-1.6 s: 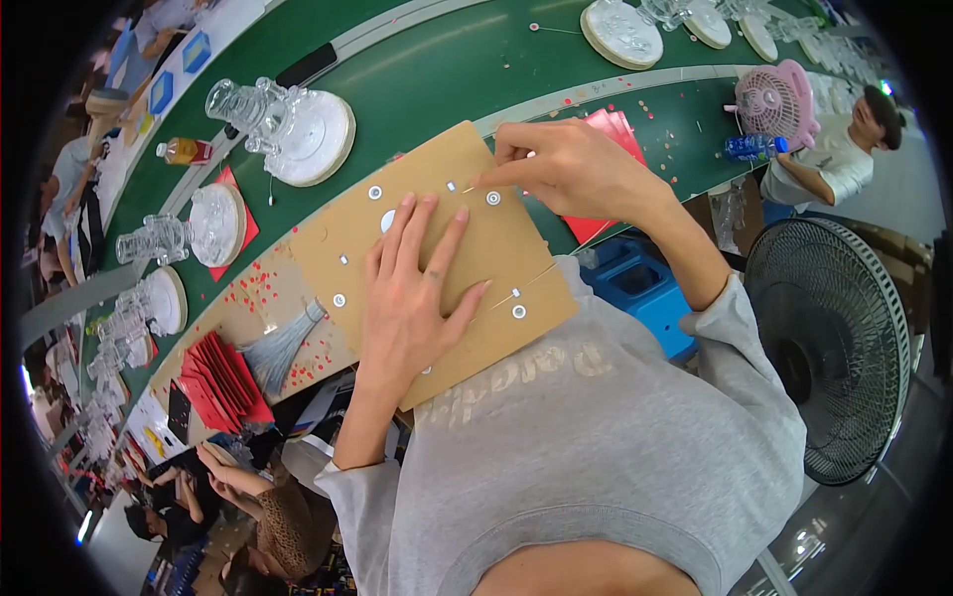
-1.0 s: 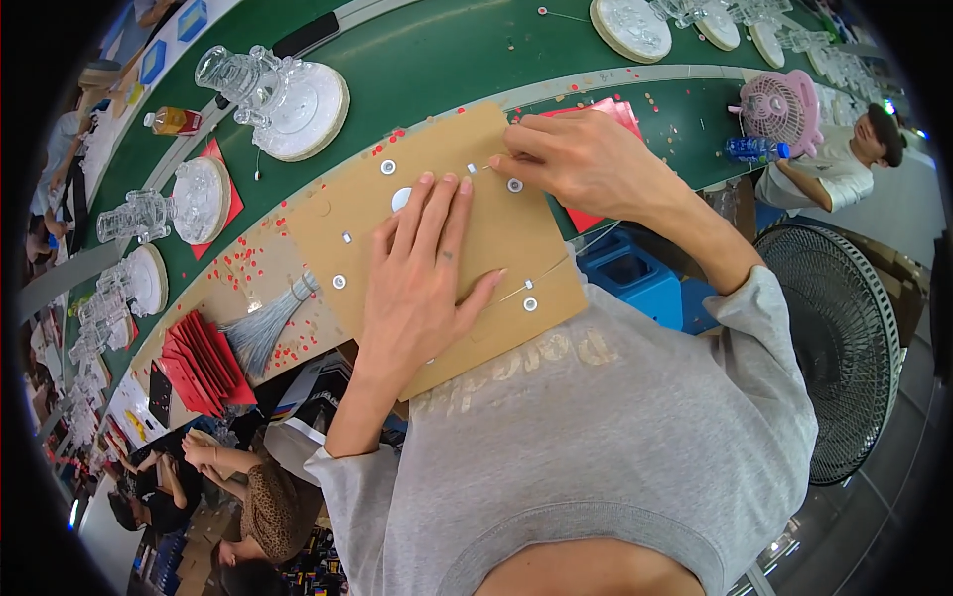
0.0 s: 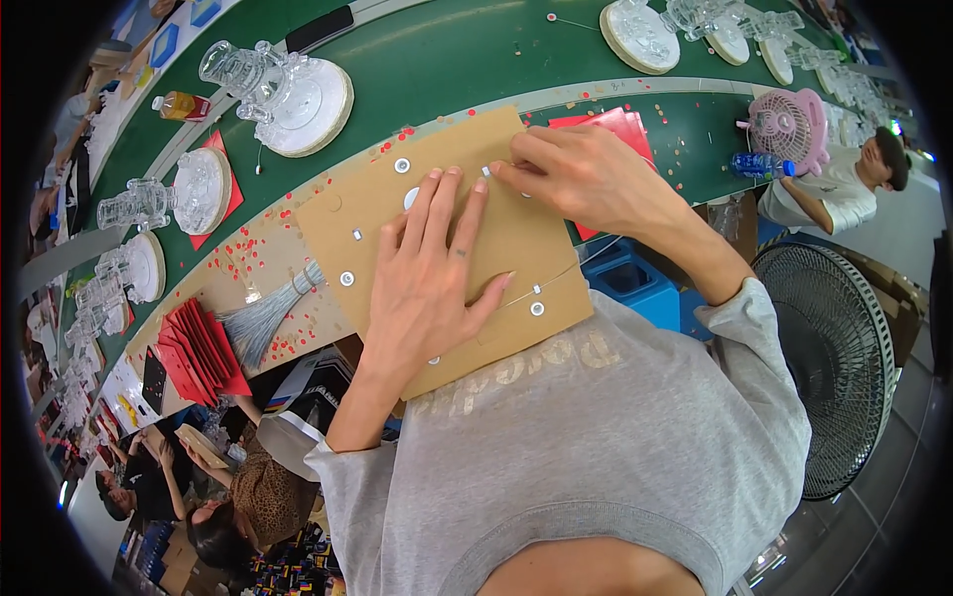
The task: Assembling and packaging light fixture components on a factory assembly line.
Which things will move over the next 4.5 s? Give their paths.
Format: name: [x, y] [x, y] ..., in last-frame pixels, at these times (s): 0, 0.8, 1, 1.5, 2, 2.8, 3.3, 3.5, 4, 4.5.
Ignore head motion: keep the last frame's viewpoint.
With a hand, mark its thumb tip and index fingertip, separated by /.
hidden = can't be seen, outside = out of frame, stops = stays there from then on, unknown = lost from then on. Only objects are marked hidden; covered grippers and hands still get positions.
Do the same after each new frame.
brown cardboard panel with white fittings: hidden [453, 245] [453, 241] [456, 238] [451, 240] [459, 234] [466, 228] [472, 227] stops
thin silver tie wire: [578, 264] [583, 258] [582, 255] [587, 254] [576, 255] [585, 190] [606, 211] [609, 216] [591, 255] [593, 257]
right hand: [540, 185]/[511, 164] [546, 175]/[518, 158] [545, 176]/[519, 159] [560, 171]/[537, 151] [534, 184]/[512, 162] [511, 220]/[505, 198] [463, 195]/[443, 190] [467, 191]/[440, 185] [486, 200]/[436, 178] [474, 197]/[428, 176]

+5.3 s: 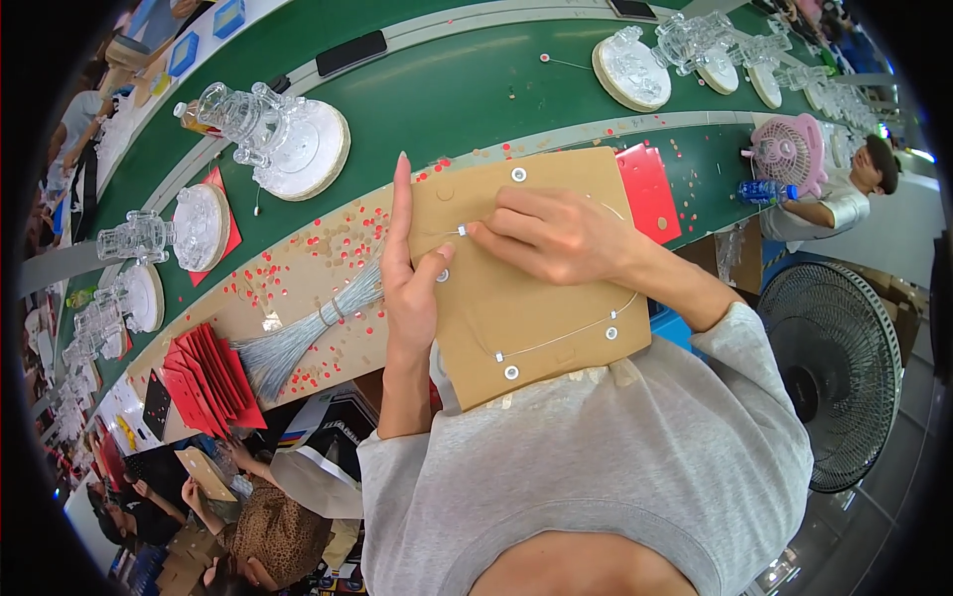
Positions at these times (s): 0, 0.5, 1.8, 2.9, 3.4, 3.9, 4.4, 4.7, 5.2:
brown cardboard panel with white fittings: [526, 274] [536, 271] [546, 260] [558, 251] [557, 252] [570, 248] [536, 229] [524, 239] [587, 250]
thin silver tie wire: [633, 298] [633, 295] [621, 248] [619, 225] [619, 228] [631, 225] [595, 270] [572, 282] [609, 310]
left hand: [445, 249]/[400, 158] [447, 238]/[433, 167] [422, 214]/[439, 233] [419, 198]/[438, 225] [431, 212]/[447, 235] [488, 228]/[490, 235] [467, 270]/[418, 218] [429, 240]/[359, 222] [528, 182]/[490, 138]
right hand: [522, 245]/[485, 223] [524, 235]/[503, 217] [609, 293]/[614, 239] [619, 300]/[619, 255] [623, 302]/[624, 266] [621, 246]/[627, 197] [500, 198]/[487, 127] [540, 186]/[536, 115] [637, 214]/[650, 169]

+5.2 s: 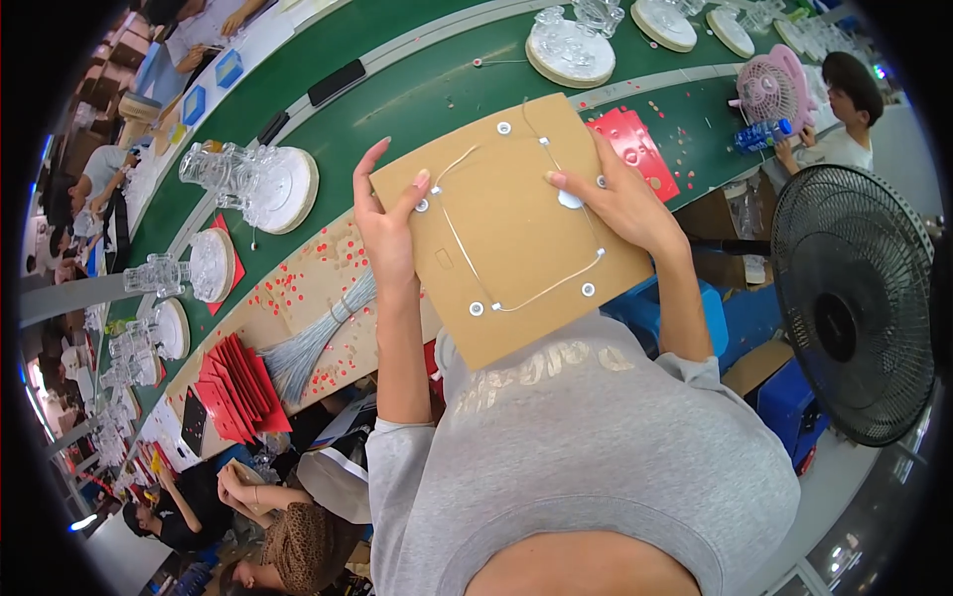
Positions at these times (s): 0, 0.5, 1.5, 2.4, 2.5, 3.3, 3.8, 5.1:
brown cardboard panel with white fittings: [509, 226] [529, 236] [539, 230] [547, 240] [546, 241] [558, 233] [553, 230] [568, 239]
thin silver tie wire: [548, 288] [555, 301] [561, 302] [569, 308] [569, 308] [577, 297] [577, 295] [598, 284]
left hand: [423, 172]/[387, 143] [484, 179]/[484, 165] [473, 189]/[493, 166] [511, 200]/[506, 198] [514, 199]/[507, 199] [484, 181]/[495, 154] [493, 180]/[508, 150] [544, 194]/[540, 161]
right hand: [554, 176]/[577, 129] [566, 166]/[572, 105] [518, 176]/[517, 173] [516, 169]/[520, 172] [515, 166]/[520, 171] [534, 183]/[541, 168] [559, 172]/[541, 160] [567, 165]/[564, 144]

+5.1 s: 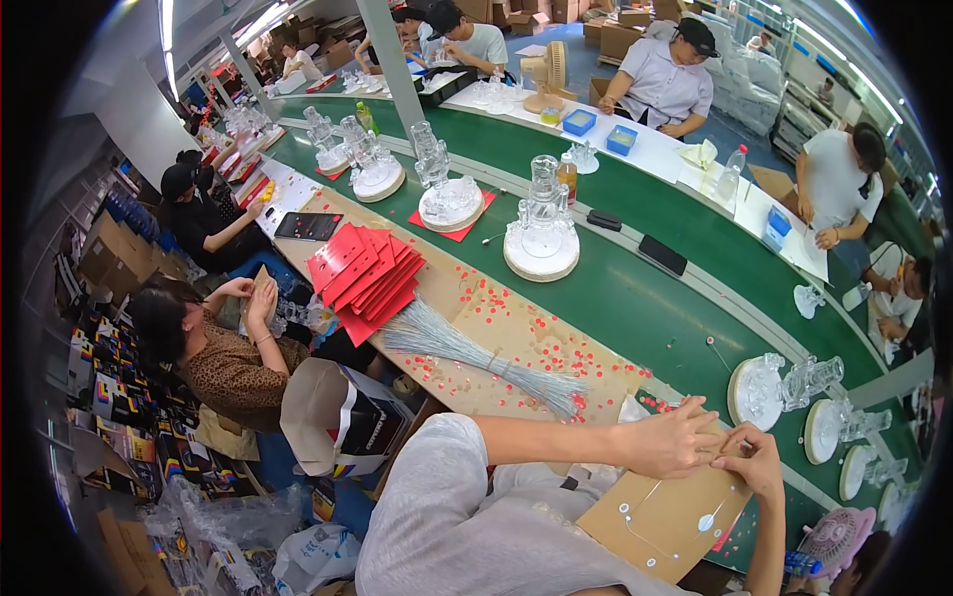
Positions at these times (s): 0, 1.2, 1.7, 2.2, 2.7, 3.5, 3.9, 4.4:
brown cardboard panel with white fittings: [670, 504] [670, 504] [672, 500] [670, 498] [674, 496] [670, 497] [676, 489] [698, 453]
thin silver tie wire: [652, 542] [654, 545] [659, 543] [654, 539] [658, 537] [657, 537] [654, 538] [674, 511]
left hand: [695, 469]/[714, 451] [698, 462]/[716, 445] [697, 462]/[719, 446] [695, 464]/[710, 445] [698, 465]/[710, 442] [689, 474]/[687, 457] [696, 463]/[718, 444] [714, 444]/[733, 416]
right hand: [714, 467]/[725, 455] [711, 467]/[732, 448] [715, 459]/[739, 439] [715, 460]/[735, 445] [715, 455]/[740, 440] [717, 458]/[742, 450] [730, 500]/[739, 492] [688, 520]/[707, 504]

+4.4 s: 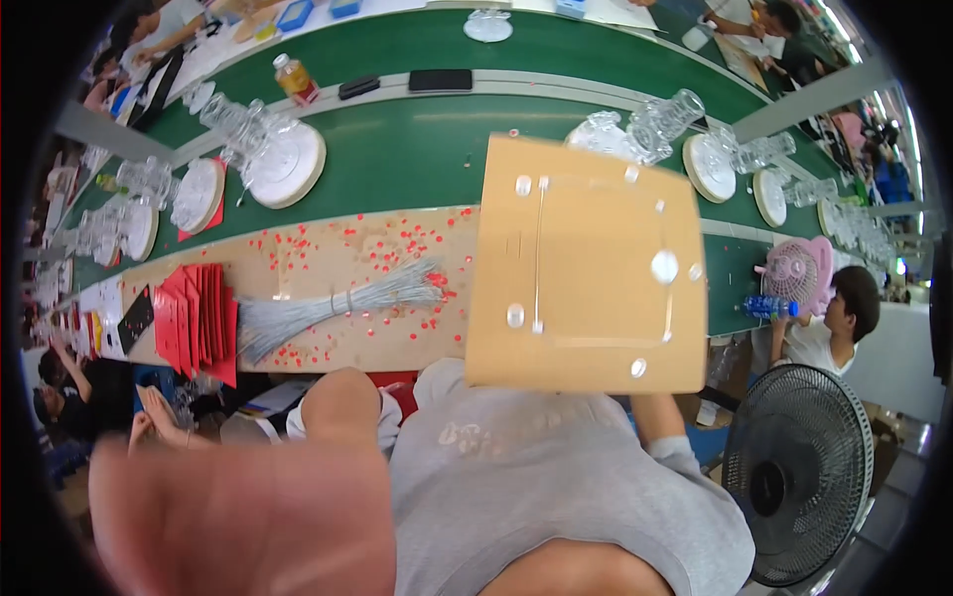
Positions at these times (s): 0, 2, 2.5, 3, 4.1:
right hand: [626, 340]/[635, 313] [561, 323]/[562, 318] [568, 334]/[567, 329] [585, 339]/[585, 333] [640, 345]/[625, 341]

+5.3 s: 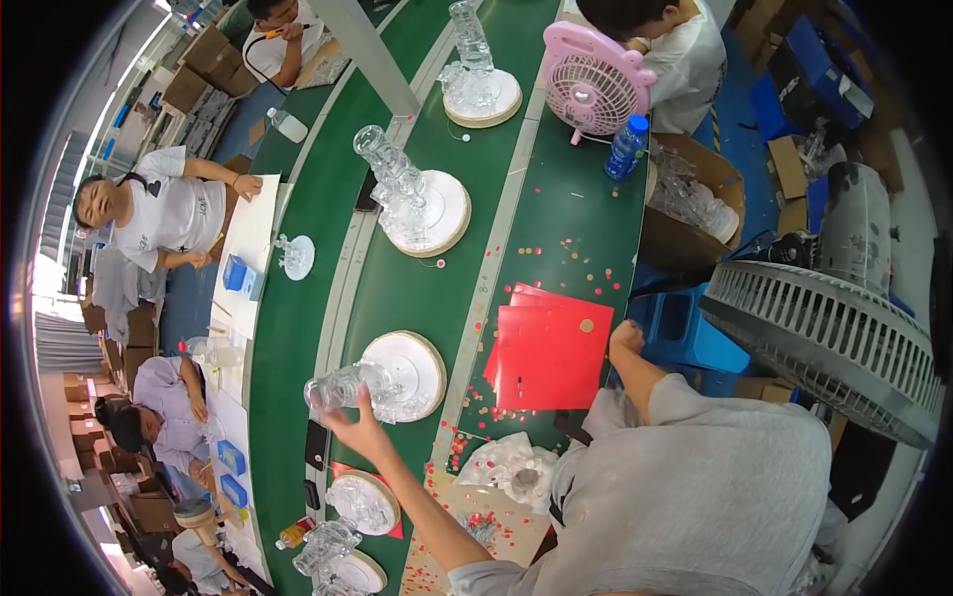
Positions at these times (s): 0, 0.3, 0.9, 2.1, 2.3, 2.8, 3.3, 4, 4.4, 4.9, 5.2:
clear crystal lamp with round white base: [383, 381] [377, 398] [502, 543] [494, 585] [482, 579] [472, 589] [476, 565] [472, 555] [471, 555] [459, 586] [441, 523]
red sheet with brown cardboard back: [552, 356] [552, 356] [552, 356] [552, 356] [552, 356] [552, 356] [552, 356] [547, 351] [519, 304] [481, 529] [492, 533]
left hand: [357, 387]/[309, 393] [342, 385]/[326, 389] outside [506, 581]/[471, 577] [470, 581]/[438, 574] [493, 595]/[490, 593] [514, 579]/[530, 574] [500, 580]/[521, 573] [506, 570]/[530, 569] [513, 585]/[523, 559] [516, 593]/[518, 559]
right hand: [635, 321]/[626, 331] [632, 316]/[632, 321] [503, 411]/[488, 417] [513, 563]/[486, 554] [535, 572]/[486, 580] [529, 572]/outside [544, 549]/[517, 553] [548, 378]/[534, 355] [615, 310]/[608, 261] [530, 495]/[505, 515] [550, 516]/[526, 536]

